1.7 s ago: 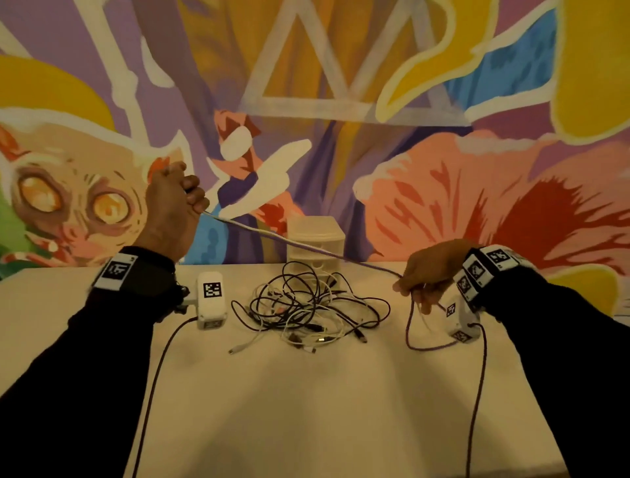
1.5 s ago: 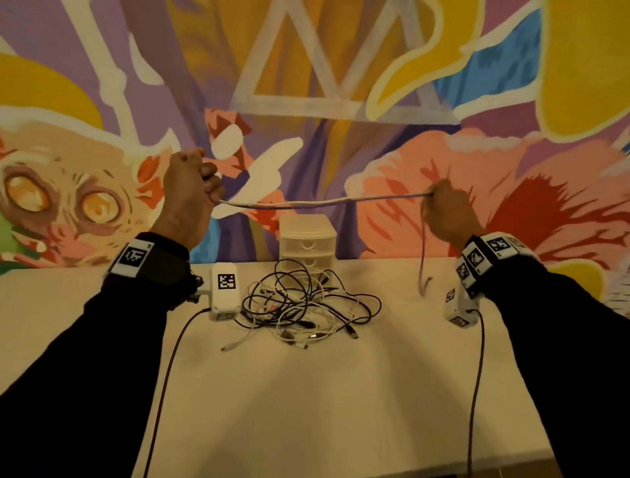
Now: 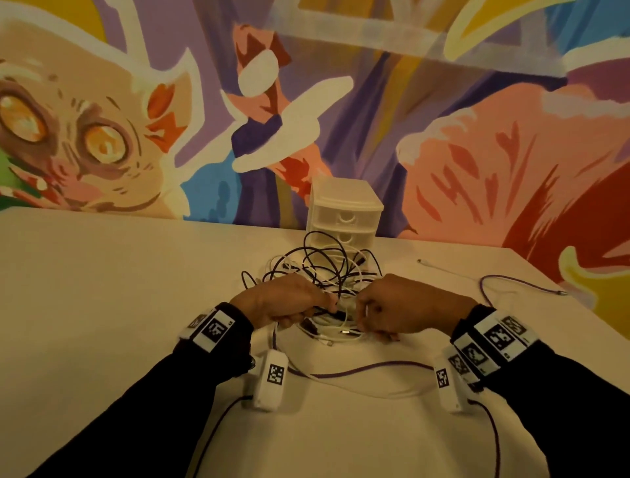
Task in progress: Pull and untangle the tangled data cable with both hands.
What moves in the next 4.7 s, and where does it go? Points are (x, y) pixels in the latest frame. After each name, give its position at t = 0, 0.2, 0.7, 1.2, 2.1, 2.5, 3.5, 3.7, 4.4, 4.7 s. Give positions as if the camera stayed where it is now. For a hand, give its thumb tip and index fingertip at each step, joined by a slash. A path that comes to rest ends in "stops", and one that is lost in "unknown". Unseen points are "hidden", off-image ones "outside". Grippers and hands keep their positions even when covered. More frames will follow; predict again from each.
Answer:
tangle of black and white cables: (320, 281) (316, 278) (319, 251) (318, 259) (322, 274) (329, 275) (372, 263) (389, 268) (374, 269) (361, 268)
purple and white cable bunch: (384, 367) (383, 366) (393, 363) (341, 370) (351, 356) (364, 344) (379, 336) (380, 337) (381, 329) (380, 325)
black data cable: hidden hidden (347, 210) (349, 243) (316, 255) (308, 268) (367, 243) (363, 251) (342, 212) (344, 193)
left hand: (339, 299)/(327, 314) (340, 323)/(340, 312) (339, 318)/(340, 294) (324, 274)/(325, 283) (271, 224)/(287, 239) (247, 220)/(266, 230) (338, 235)/(329, 228) (365, 258)/(370, 237) (317, 196)/(315, 202) (330, 185)/(329, 191)
right hand: (370, 320)/(364, 328) (356, 334)/(356, 333) (357, 162)/(355, 168) (355, 238)/(342, 240) (345, 250)/(338, 252) (353, 302)/(344, 284) (385, 234)/(387, 229) (377, 237)/(377, 229) (391, 262)/(388, 258) (369, 259)/(374, 250)

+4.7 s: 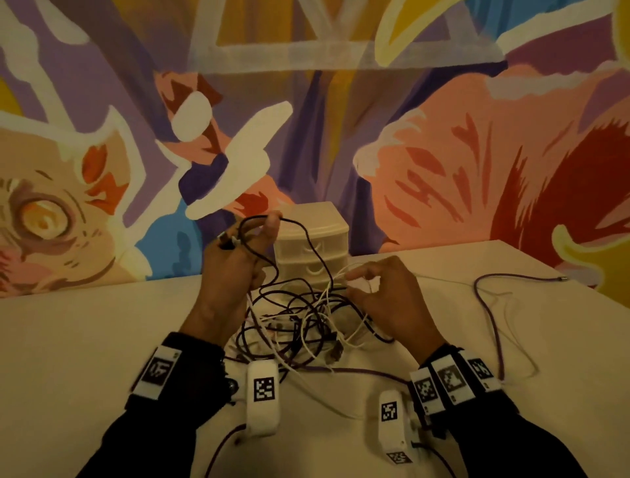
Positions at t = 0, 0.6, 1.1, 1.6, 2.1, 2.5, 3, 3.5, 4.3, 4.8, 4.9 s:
tangle of black and white cables: (297, 323) (317, 334) (307, 319) (299, 331) (307, 330) (317, 327) (316, 316) (305, 322) (324, 324) (322, 304) (322, 298)
purple and white cable bunch: (359, 372) (369, 369) (355, 365) (356, 368) (363, 367) (371, 367) (360, 369) (363, 370) (361, 370) (348, 361) (346, 360)
black data cable: (290, 225) (365, 281) (355, 282) (317, 303) (268, 334) (354, 387) (423, 297) (347, 369) (424, 330) (403, 336) (406, 336)
left hand: (272, 219)/(274, 225) (334, 305)/(343, 297) (315, 301)/(325, 287) (302, 269)/(307, 304) (312, 285)/(303, 311) (322, 290)/(330, 303) (302, 278)/(322, 292) (291, 264)/(313, 287) (309, 287)/(307, 275) (332, 276)/(319, 277) (330, 271)/(317, 276)
right hand: (342, 289)/(345, 277) (344, 278)/(349, 276) (351, 257)/(350, 256) (327, 307)/(325, 300) (344, 289)/(341, 273) (360, 266)/(357, 263) (436, 220)/(439, 213) (339, 325)/(336, 312) (363, 264)/(366, 260) (367, 251)/(368, 254) (371, 249)/(371, 249)

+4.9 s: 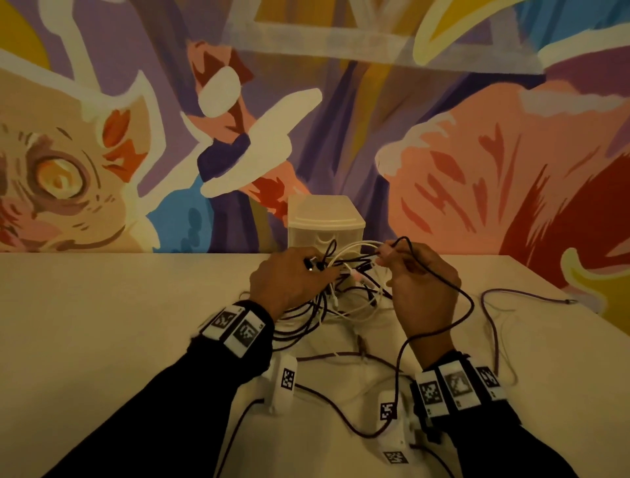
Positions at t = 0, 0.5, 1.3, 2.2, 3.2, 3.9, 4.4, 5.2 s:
tangle of black and white cables: (333, 291) (322, 310) (319, 309) (316, 318) (317, 301) (318, 304) (319, 310) (318, 309)
purple and white cable bunch: (349, 355) (344, 356) (342, 360) (335, 363) (343, 360) (341, 354) (344, 363) (346, 363)
black data cable: (413, 338) (405, 346) (402, 330) (393, 330) (400, 332) (385, 332) (381, 336) (389, 339)
left hand: (345, 265)/(329, 268) (330, 284)/(326, 293) (309, 294)/(319, 268) (324, 280)/(333, 275) (308, 255)/(303, 275) (312, 261)/(295, 281) (324, 272)/(314, 281) (317, 264)/(308, 275)
right hand: (388, 248)/(388, 248) (354, 275)/(364, 266) (387, 256)/(379, 262) (356, 279)/(360, 271) (356, 287)/(363, 276) (357, 287)/(362, 278) (351, 294)/(336, 275) (356, 294)/(339, 275)

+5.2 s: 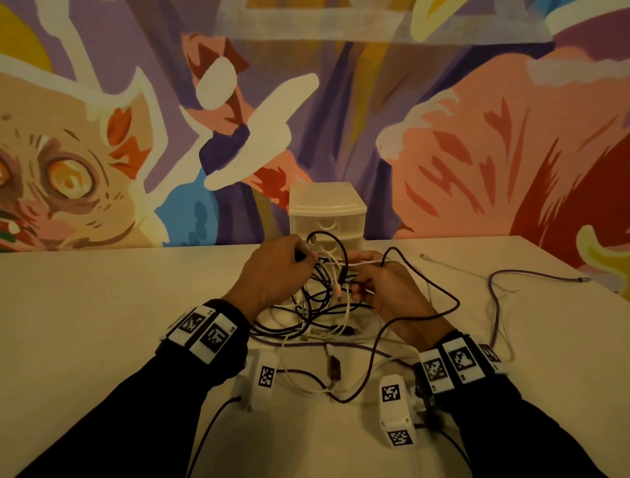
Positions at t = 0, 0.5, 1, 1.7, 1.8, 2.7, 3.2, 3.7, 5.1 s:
tangle of black and white cables: (320, 294) (319, 294) (317, 292) (332, 292) (333, 291) (328, 296) (331, 306) stops
purple and white cable bunch: (349, 345) (345, 347) (346, 348) (357, 348) (358, 347) (359, 347) (383, 361) (397, 389) (362, 246)
black data cable: (392, 321) (391, 328) (385, 307) (376, 277) (363, 281) (345, 240) (382, 281) (400, 334) (371, 253)
left hand: (317, 250)/(309, 261) (313, 254)/(306, 266) (310, 244)/(306, 231) (333, 256)/(318, 259) (327, 255)/(313, 265) (314, 258)/(297, 268) (267, 208)/(260, 233) (215, 208)/(233, 224) (167, 94)/(195, 97)
right hand: (358, 278)/(341, 260) (358, 280)/(347, 255) (374, 269)/(365, 270) (403, 245)/(394, 238) (383, 250)/(373, 250) (401, 230)/(401, 225) (485, 226)/(476, 229) (500, 272)/(493, 277) (480, 304)/(500, 308)

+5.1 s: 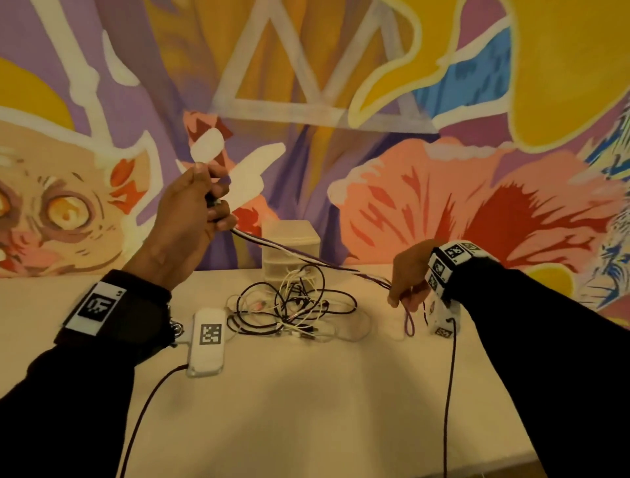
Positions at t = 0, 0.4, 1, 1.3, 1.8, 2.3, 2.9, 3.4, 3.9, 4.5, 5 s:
tangle of black and white cables: (292, 306) (292, 306) (292, 306) (292, 306) (290, 305) (288, 300) (282, 300) (284, 292) (286, 297) (274, 308) (285, 307)
purple and white cable bunch: (315, 260) (328, 260) (351, 322) (318, 352) (312, 371) (319, 364) (315, 364) (320, 352) (311, 358) (302, 358) (299, 354)
black data cable: (320, 264) (333, 257) (354, 319) (313, 361) (310, 379) (315, 368) (310, 372) (316, 354) (307, 363) (298, 365) (297, 360)
thick black USB cable: hidden hidden hidden hidden hidden hidden hidden (281, 254) (293, 262) (310, 309) (278, 314)
left hand: (210, 174)/(225, 177) (197, 204)/(212, 207) (253, 236)/(271, 246) (256, 253)/(266, 259) (266, 300)/(272, 303) (283, 307)/(275, 311) (279, 320)/(279, 312) (254, 300)/(267, 301) (256, 285)/(264, 300) (238, 276)/(258, 291) (241, 268)/(263, 272)
right hand: (391, 300)/(403, 302) (433, 249)/(424, 252) (416, 291)/(418, 297) (336, 336)/(335, 347) (315, 321)/(318, 324) (313, 329)/(305, 318) (297, 324)/(290, 301) (288, 213)/(289, 207) (294, 226)/(293, 222) (290, 270)/(280, 259) (262, 291)/(277, 289)

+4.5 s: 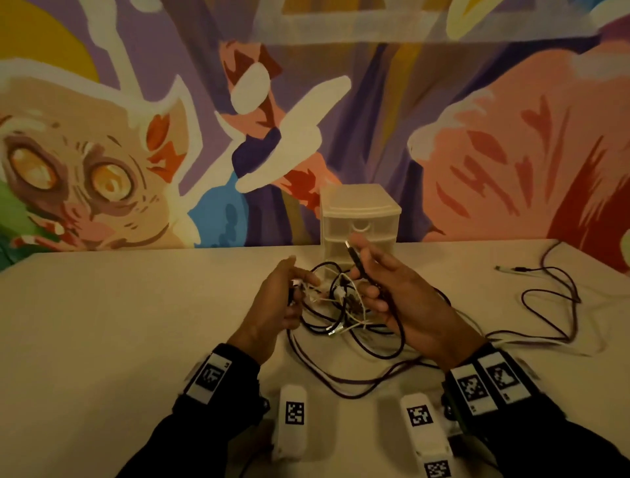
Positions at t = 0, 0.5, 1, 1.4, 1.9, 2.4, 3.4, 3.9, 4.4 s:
tangle of black and white cables: (340, 307) (356, 310) (336, 306) (334, 303) (337, 283) (354, 282) (352, 276) (345, 282) (352, 280)
purple and white cable bunch: (379, 379) (377, 380) (389, 361) (387, 352) (380, 343) (382, 365) (374, 344) stops
black data cable: (374, 388) (374, 389) (384, 362) (384, 349) (380, 338) (382, 358) (374, 333) (374, 334) (378, 337)
thick black USB cable: (394, 315) (346, 320) (315, 290) (319, 299) (322, 270) (329, 284) (275, 232) (271, 218) (347, 228)
left hand: (291, 260)/(317, 281) (294, 252)/(324, 256) (270, 254)/(282, 258) (261, 257)/(271, 259) (248, 227)/(259, 247) (362, 295)/(350, 285) (261, 230)/(265, 239) (266, 220)/(286, 222) (332, 245)/(341, 237)
right hand: (363, 256)/(348, 239) (324, 288)/(345, 284) (360, 252)/(353, 267) (363, 319)/(348, 312) (360, 278)/(358, 271) (355, 270)/(367, 257) (384, 271)/(391, 275) (357, 300)/(352, 285) (358, 275)/(361, 268)

